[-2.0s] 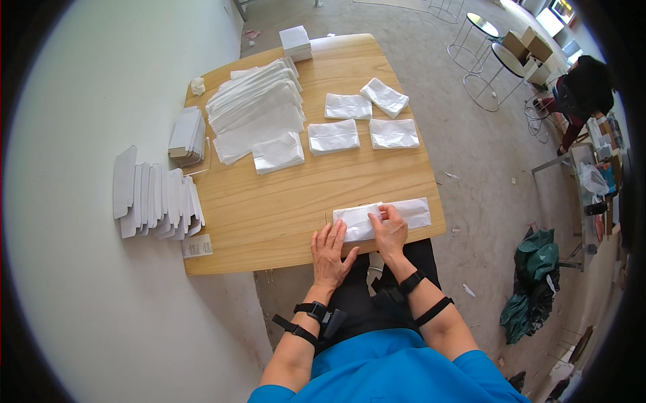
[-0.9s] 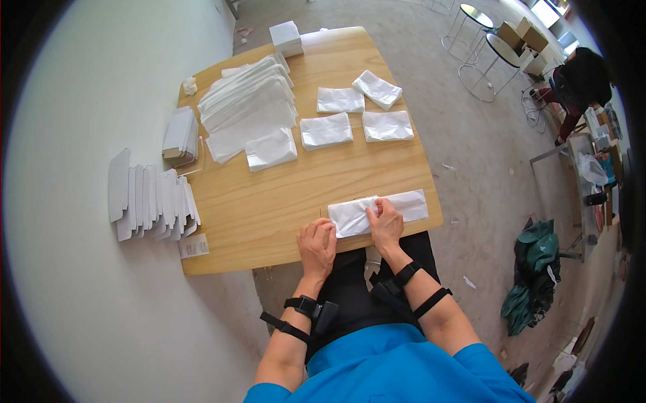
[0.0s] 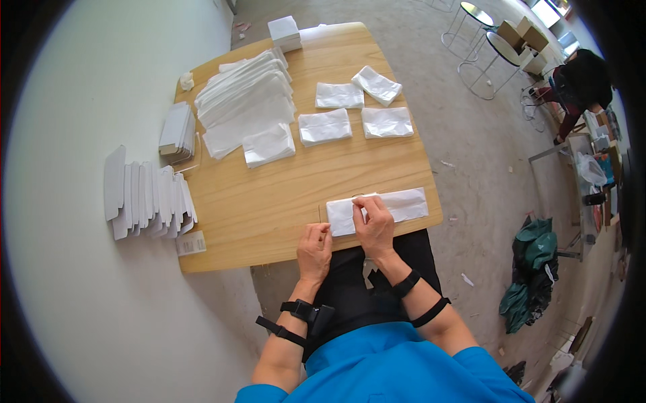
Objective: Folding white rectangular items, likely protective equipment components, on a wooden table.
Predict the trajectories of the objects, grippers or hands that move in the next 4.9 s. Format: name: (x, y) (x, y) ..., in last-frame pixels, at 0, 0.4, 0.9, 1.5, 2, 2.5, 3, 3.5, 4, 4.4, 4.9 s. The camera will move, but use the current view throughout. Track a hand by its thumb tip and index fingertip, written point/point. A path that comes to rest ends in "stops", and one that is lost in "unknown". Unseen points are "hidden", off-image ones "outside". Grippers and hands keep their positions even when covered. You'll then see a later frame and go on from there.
left hand: (329, 234)/(327, 227) (357, 220)/(357, 213) (367, 219)/(363, 211) (357, 210)/(356, 207) (365, 219)/(370, 210) (365, 219)/(368, 204) (365, 224)/(369, 209) (329, 191)/(354, 199) (348, 200)/(352, 203) (339, 194)/(346, 197) (325, 188)/(345, 197)
right hand: (364, 203)/(368, 197) (411, 208)/(412, 204) (419, 205)/(428, 204) (414, 208)/(421, 201) (412, 199)/(420, 188) (419, 202)/(428, 192) (407, 206)/(415, 191) (349, 222)/(352, 205) (360, 242)/(363, 233) (351, 250)/(360, 239) (367, 242)/(370, 239)

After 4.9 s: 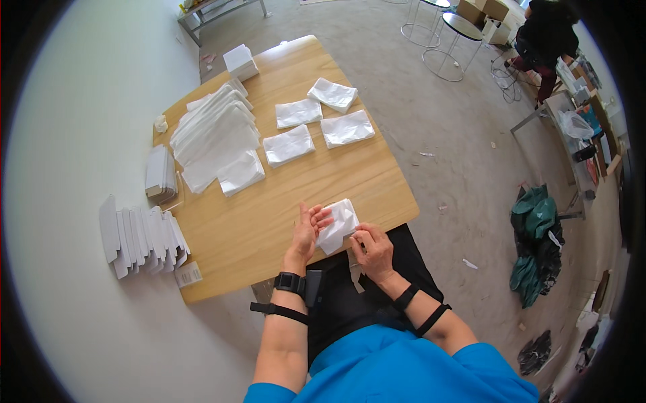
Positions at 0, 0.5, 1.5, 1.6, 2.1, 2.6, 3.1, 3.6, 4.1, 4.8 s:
left hand: (299, 202)/(322, 207) (297, 200)/(324, 208) (320, 207)/(330, 209) (329, 213)/(333, 211) (333, 234)/(327, 225) (306, 242)/(302, 240) (314, 235)/(308, 234) (322, 222)/(325, 218) (318, 222)/(321, 219) (352, 224)/(352, 211)
right hand: (347, 247)/(349, 243) (344, 248)/(347, 243) (406, 203)/(406, 205) (397, 200)/(405, 198) (391, 205)/(395, 202) (341, 231)/(342, 220) (344, 230)/(342, 217) (336, 236)/(331, 223) (354, 219)/(351, 211) (397, 200)/(402, 198)

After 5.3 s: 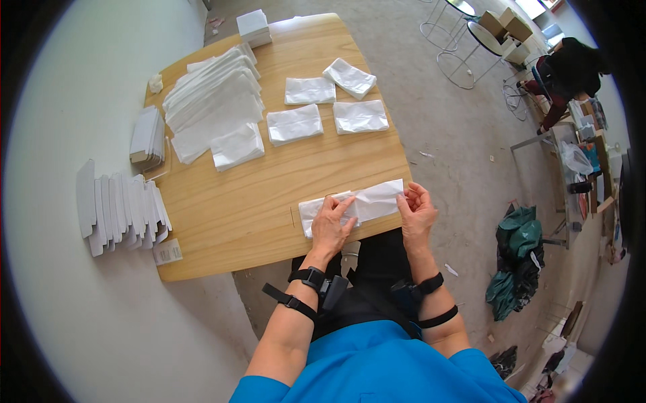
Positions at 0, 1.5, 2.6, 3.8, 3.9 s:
stack of folded white plastic sheets: (341, 211) (335, 211) (330, 212) stops
left hand: (354, 219)/(352, 198) (307, 209)/(303, 204) (316, 209)/(315, 212) stops
right hand: (398, 196)/(408, 185) (357, 222)/(361, 215) (350, 229)/(361, 217) (354, 209)/(354, 208) (353, 209)/(354, 208)

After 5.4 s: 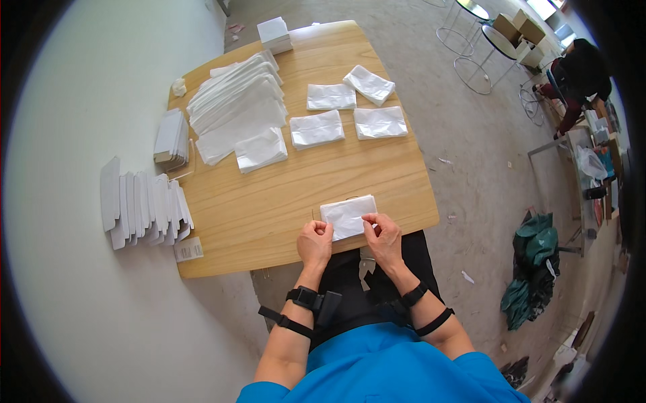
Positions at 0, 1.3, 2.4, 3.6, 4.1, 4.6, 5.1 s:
stack of folded white plastic sheets: (348, 217) (353, 216) (341, 208) (344, 203) (344, 205) (351, 227) (349, 224)
left hand: (331, 224)/(325, 230) (343, 219)/(330, 215) (330, 212)/(328, 207) (340, 210)/(341, 197) (330, 201)/(336, 207) (337, 222)/(341, 224) (335, 224)/(338, 222)
right hand: (367, 223)/(366, 219) (374, 211)/(378, 208) (361, 213)/(358, 202) (353, 207)/(346, 191) (361, 194)/(354, 194) (369, 219)/(363, 218) (368, 221)/(364, 217)

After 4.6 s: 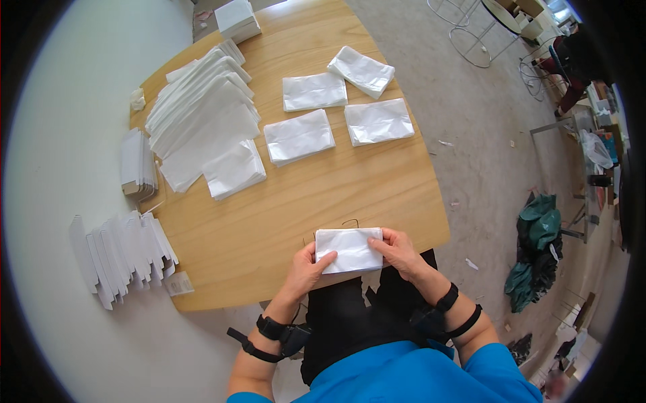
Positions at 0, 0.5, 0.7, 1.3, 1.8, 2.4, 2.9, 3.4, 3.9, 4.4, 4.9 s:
stack of folded white plastic sheets: (348, 250) (347, 247) (347, 243) (358, 282) (353, 317) (382, 400) outside outside outside (370, 391) (362, 400)
left hand: (332, 247)/(337, 246) (330, 249)/(333, 244) (327, 251)/(328, 241) (323, 286)/(333, 272) (346, 328)/(355, 314) outside/(376, 396) (369, 402)/(370, 393) outside/(381, 398) outside/(379, 395) outside/(368, 385) (357, 402)/(362, 386)
right hand: (369, 240)/(362, 237) (368, 243)/(363, 237) (375, 238)/(368, 232) (386, 278)/(378, 273) (390, 324)/(389, 307) outside outside outside outside (414, 401)/outside outside

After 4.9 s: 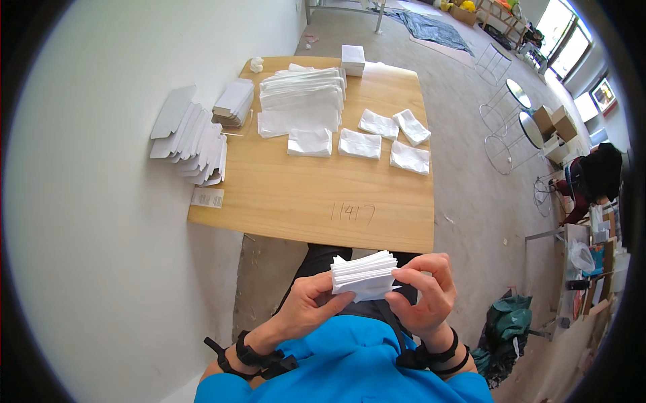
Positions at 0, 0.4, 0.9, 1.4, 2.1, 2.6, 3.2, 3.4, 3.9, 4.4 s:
stack of folded white plastic sheets: (363, 276) (356, 268) (356, 262) (350, 262) (348, 271) (350, 271) (351, 269) (348, 270) stops
left hand: (349, 297)/(360, 278) (347, 295)/(356, 265) (323, 272)/(350, 261) (338, 288)/(345, 266) (334, 289)/(344, 268) (336, 288)/(346, 267) (337, 290)/(347, 270) (333, 292)/(343, 272) (336, 291)/(345, 272) (319, 290)/(339, 266)
right hand: (384, 289)/(398, 272) (380, 271)/(391, 255) (389, 270)/(395, 266) (373, 281)/(393, 261) (384, 299)/(396, 280) (376, 288)/(387, 267) (383, 281)/(392, 264) (377, 289)/(385, 275) (378, 274)/(383, 264) (382, 289)/(387, 282)

